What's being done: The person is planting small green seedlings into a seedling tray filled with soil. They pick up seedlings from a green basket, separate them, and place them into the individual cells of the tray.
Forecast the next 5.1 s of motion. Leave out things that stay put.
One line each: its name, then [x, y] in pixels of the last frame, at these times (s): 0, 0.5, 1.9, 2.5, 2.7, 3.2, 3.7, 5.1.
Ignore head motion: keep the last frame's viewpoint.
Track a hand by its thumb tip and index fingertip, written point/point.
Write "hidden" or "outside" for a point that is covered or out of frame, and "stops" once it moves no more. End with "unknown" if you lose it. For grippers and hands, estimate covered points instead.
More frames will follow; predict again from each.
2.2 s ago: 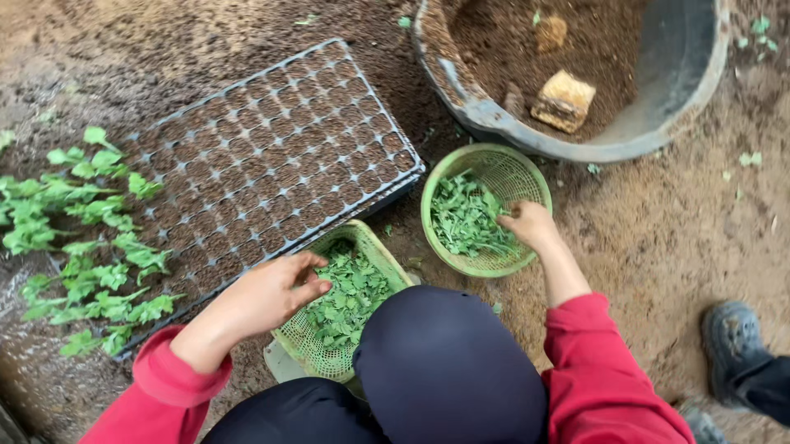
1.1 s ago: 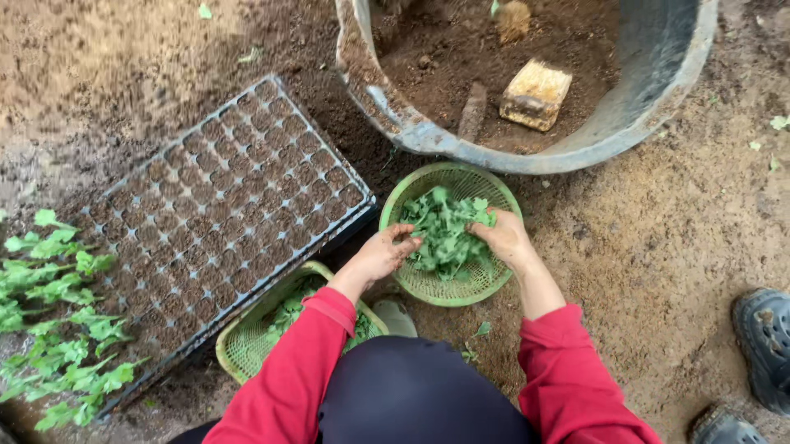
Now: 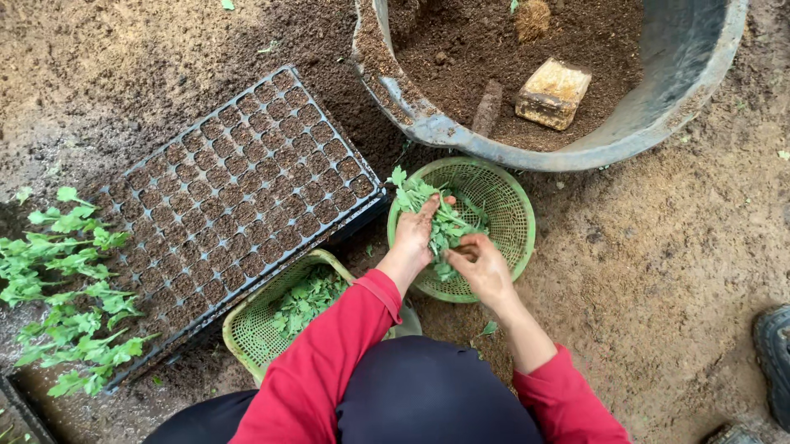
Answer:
bunch of green seedlings: [434, 220] [424, 222] [185, 302] [104, 351] [111, 348] [124, 340] [129, 335] [172, 320]
green seedling: hidden hidden hidden [66, 237] [84, 247] [102, 243] [114, 239] [100, 249]
left hand: [433, 202]/[444, 208] [448, 226]/[438, 202] [168, 359]/[162, 337] [67, 379]/[69, 368] [76, 374]/[78, 365] [96, 363]/[98, 355] [109, 358]/[113, 348] [170, 350]/[157, 334]
right hand: [446, 258]/[459, 243] [470, 237]/[473, 212] [185, 323]/[178, 320] [90, 263]/[88, 260] [106, 261]/[102, 258] [122, 260]/[126, 257] [143, 255]/[145, 250] [145, 277]/[144, 271]

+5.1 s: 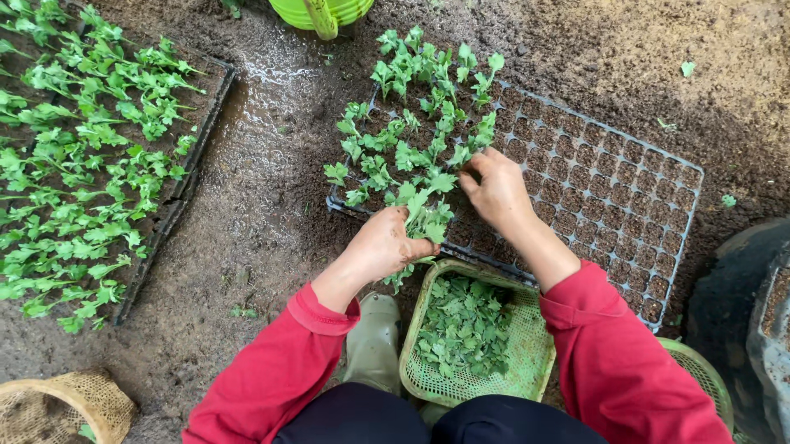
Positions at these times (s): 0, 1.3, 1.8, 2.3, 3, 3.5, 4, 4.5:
bunch of green seedlings: [422, 216] [426, 228] [431, 230] [402, 243] [450, 246] [471, 238] [445, 245] [387, 226]
green seedling: hidden [525, 291] [458, 256] [443, 183] [441, 170] stops
green seedling: hidden hidden hidden hidden [471, 239] [510, 244] [501, 276] [462, 198]
left hand: [444, 259]/[427, 225] [446, 220]/[445, 212] [452, 218]/[443, 213] [415, 207]/[426, 215] [446, 206]/[448, 226] [502, 231]/[486, 217] [504, 247]/[456, 227] [414, 224]/[408, 216]
right hand: [464, 178]/[468, 173] [504, 283]/[508, 285] [476, 255]/[464, 258] [447, 203]/[454, 197] [479, 262]/[477, 241] [507, 256]/[509, 247] [520, 298]/[518, 279] [451, 223]/[456, 218]

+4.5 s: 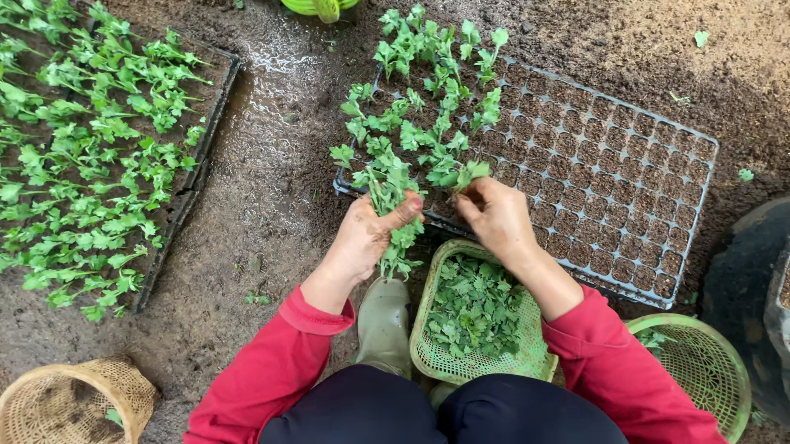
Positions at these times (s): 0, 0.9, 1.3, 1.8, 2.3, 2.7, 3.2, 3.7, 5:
bunch of green seedlings: [394, 203] [457, 220] [472, 229] [469, 241] [465, 242] [454, 204] [467, 170] [484, 187] [466, 196]
green seedling: [468, 175] [447, 174] stops
green seedling: hidden hidden [520, 200] [530, 227] [519, 236] [585, 57] [519, 55] stops
green seedling: hidden hidden hidden hidden hidden [501, 175] [508, 134] [520, 145] [530, 63]
left hand: [420, 199]/[414, 193] [484, 237]/[472, 215] [497, 231]/[489, 217] [505, 239]/[488, 224] [486, 234]/[490, 233] [485, 202]/[483, 184] [507, 163]/[496, 161] [519, 185]/[498, 177] [501, 193]/[500, 187]
right hand: [458, 201]/[462, 196] [484, 223]/[488, 208] [518, 223]/[524, 212] [569, 241]/[566, 226] [540, 253]/[531, 247] [569, 87]/[580, 78] [514, 84]/[523, 79] [506, 161]/[499, 155] [524, 85]/[528, 81]

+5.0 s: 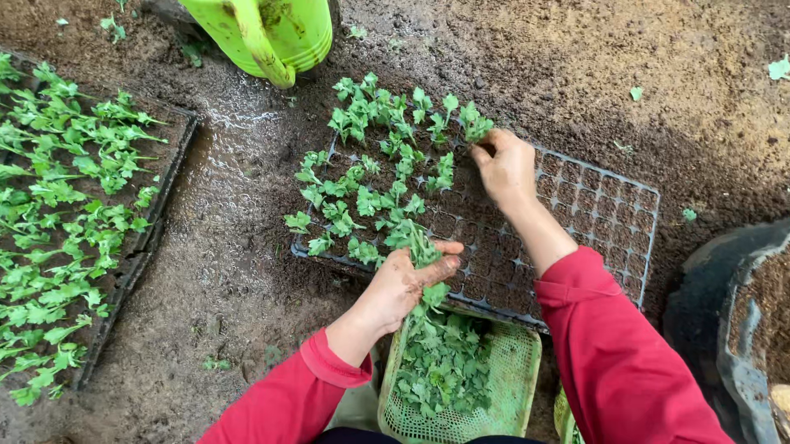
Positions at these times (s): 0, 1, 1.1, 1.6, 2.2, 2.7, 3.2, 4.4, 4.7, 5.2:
bunch of green seedlings: [422, 261] [450, 286] [457, 291] [426, 292] [400, 269] [415, 269] [414, 272] [419, 290] [398, 292] [407, 290]
green seedling: [478, 128] [468, 142] stops
green seedling: hidden [485, 276] [498, 281] [471, 291] [485, 164] [461, 160] [459, 182] stops
green seedling: hidden hidden hidden hidden hidden hidden hidden [439, 283] [485, 188] [456, 190]
left hand: [454, 260]/[456, 250] [477, 286]/[475, 267] [478, 292]/[473, 275] [459, 293]/[441, 263] [425, 250]/[424, 240] [436, 265]/[441, 233] [434, 272]/[430, 226] [452, 300]/[433, 265] [425, 288]/[432, 275] [431, 294]/[439, 271]
right hand: [474, 149]/[478, 145] [508, 280]/[500, 271] [503, 291]/[493, 274] [491, 317]/[487, 296] [483, 182]/[484, 180] [464, 176]/[471, 173] [468, 190]/[474, 172] [461, 292]/[453, 285] [475, 199]/[478, 194] [454, 209]/[465, 200]

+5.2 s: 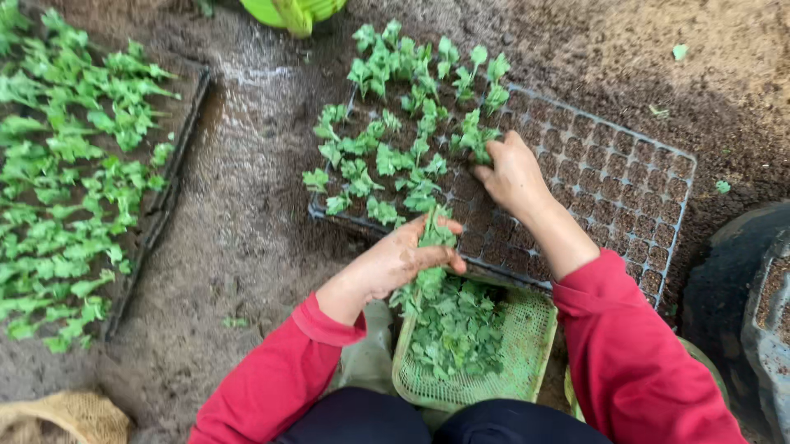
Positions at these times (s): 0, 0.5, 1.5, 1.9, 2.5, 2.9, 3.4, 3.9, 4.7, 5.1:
bunch of green seedlings: [430, 250] [449, 260] [443, 265] [415, 256] [435, 258] [453, 274] [447, 283] [407, 262] [443, 269] [437, 258]
green seedling: hidden [480, 242] [466, 247] [495, 158] [480, 175] stops
green seedling: hidden hidden hidden hidden [455, 238] [472, 265] [467, 281] [474, 187] [444, 199] [444, 199]
green seedling: hidden hidden hidden hidden hidden hidden hidden hidden [482, 230] [461, 256]
left hand: [454, 254]/[462, 232] [482, 263]/[483, 244] [464, 248]/[468, 250] [432, 238]/[437, 235] [450, 263]/[453, 222] [466, 273]/[466, 260] [460, 286]/[459, 282] [426, 251]/[441, 223] [457, 277]/[475, 231] [469, 243]/[468, 232]
right hand: [479, 171]/[490, 162] [502, 244]/[495, 235] [491, 251]/[489, 244] [485, 184]/[488, 175] [468, 230]/[462, 207] [476, 280]/[472, 271] [488, 283]/[485, 266] [469, 208]/[472, 203] [474, 237]/[469, 238] [473, 258]/[473, 254]

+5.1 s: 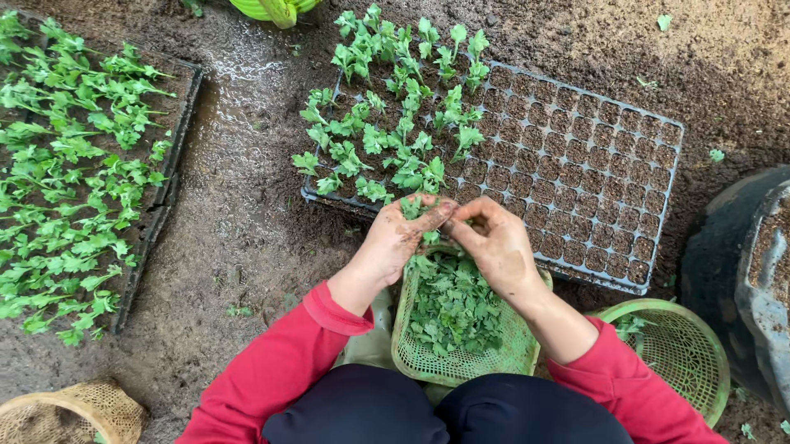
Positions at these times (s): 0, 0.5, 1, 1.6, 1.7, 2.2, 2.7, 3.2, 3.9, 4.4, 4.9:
bunch of green seedlings: [420, 226] [429, 231] [424, 253] [420, 261] [416, 261] [409, 265] [425, 266] [455, 249] [463, 249] [439, 239] [442, 215]
green seedling: [442, 222] [451, 246] [456, 188] [444, 183] [444, 179] [431, 193] stops
green seedling: hidden hidden hidden hidden hidden hidden [435, 248] [483, 235] [496, 250] [510, 275] [543, 160]
left hand: [449, 210]/[449, 200] [457, 219]/[452, 219] [450, 252]/[451, 235] [436, 256]/[445, 244] [430, 260]/[439, 246] [418, 257]/[433, 237] [429, 261]/[443, 223] [476, 260]/[466, 249] [475, 246]/[474, 245] [448, 240]/[449, 225] [455, 215]/[461, 212]
right hand: [455, 224]/[455, 221] [466, 256]/[460, 248] [466, 214]/[467, 209] [440, 207]/[451, 206] [447, 205]/[452, 204] [436, 208]/[441, 202] [438, 269]/[434, 245] [482, 248]/[489, 219] [492, 260]/[491, 246] [518, 292]/[507, 273] [542, 172]/[541, 171]

